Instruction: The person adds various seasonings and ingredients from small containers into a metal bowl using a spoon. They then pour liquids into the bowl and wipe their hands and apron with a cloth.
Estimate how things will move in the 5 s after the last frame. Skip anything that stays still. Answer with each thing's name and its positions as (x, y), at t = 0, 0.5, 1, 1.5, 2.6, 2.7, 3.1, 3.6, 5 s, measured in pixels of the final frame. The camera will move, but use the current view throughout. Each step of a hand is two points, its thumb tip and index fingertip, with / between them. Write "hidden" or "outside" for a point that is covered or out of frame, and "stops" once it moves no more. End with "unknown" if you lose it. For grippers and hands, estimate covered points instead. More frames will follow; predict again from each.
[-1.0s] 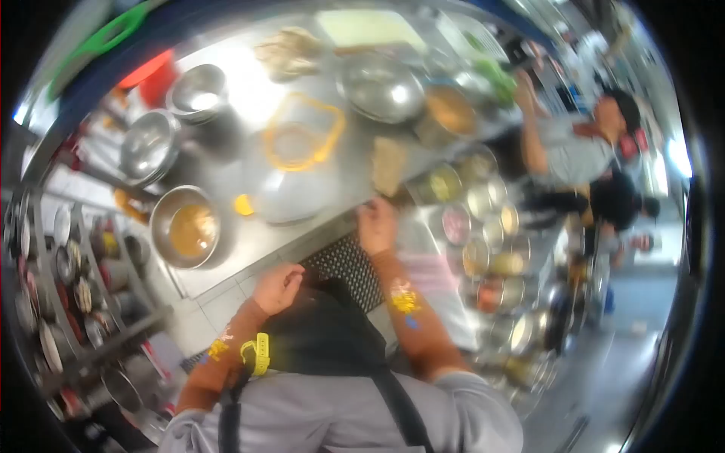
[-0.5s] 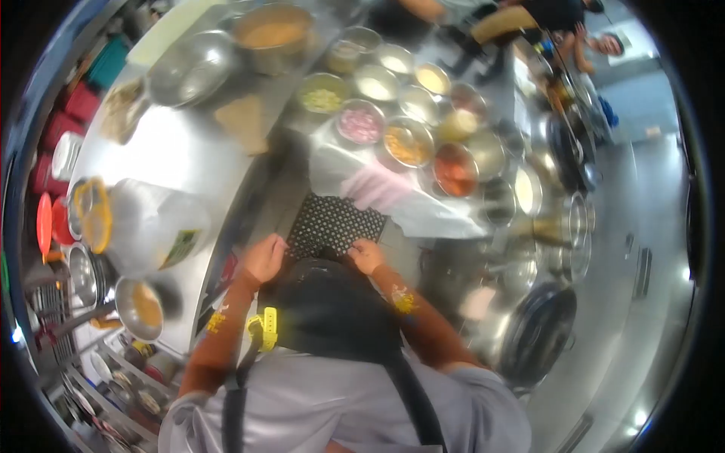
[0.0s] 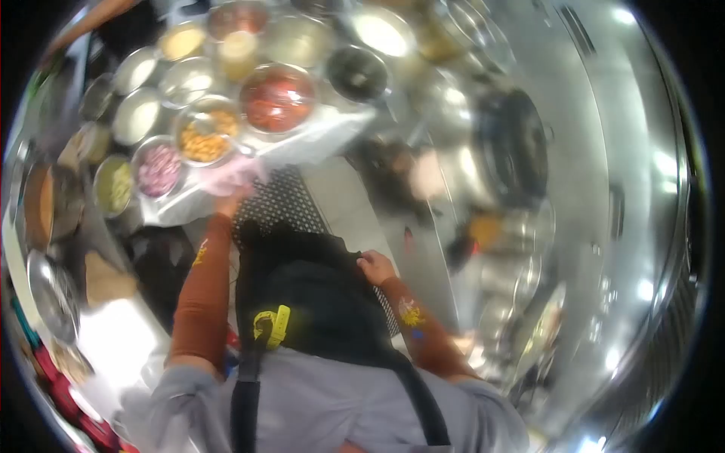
white cloth: hidden (476, 359) (476, 359) (477, 363) (408, 387) (401, 363) (393, 370) (396, 372) (475, 340)
left hand: (246, 189)/(238, 184) (241, 185)/(236, 188) (412, 313)/(407, 314) (474, 371)/(481, 359) (410, 386)/(413, 383) (401, 372)/(402, 366) (391, 371)/(396, 375) (398, 378)/(399, 375) (464, 351)/(475, 340)
right hand: (358, 261)/(362, 257) (357, 332)/(358, 332) (368, 369)/(363, 368) outside outside outside outside outside outside

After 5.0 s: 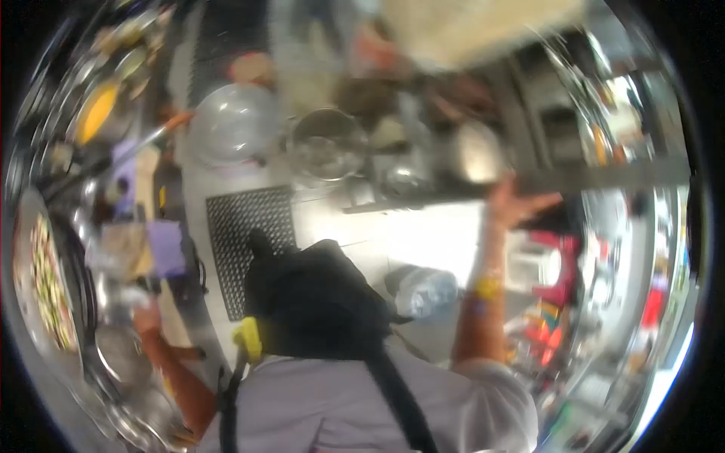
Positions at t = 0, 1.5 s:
left hand: (153, 299)/(134, 300) (306, 344)/(306, 327)
right hand: (506, 174)/(558, 195) (425, 395)/(438, 396)

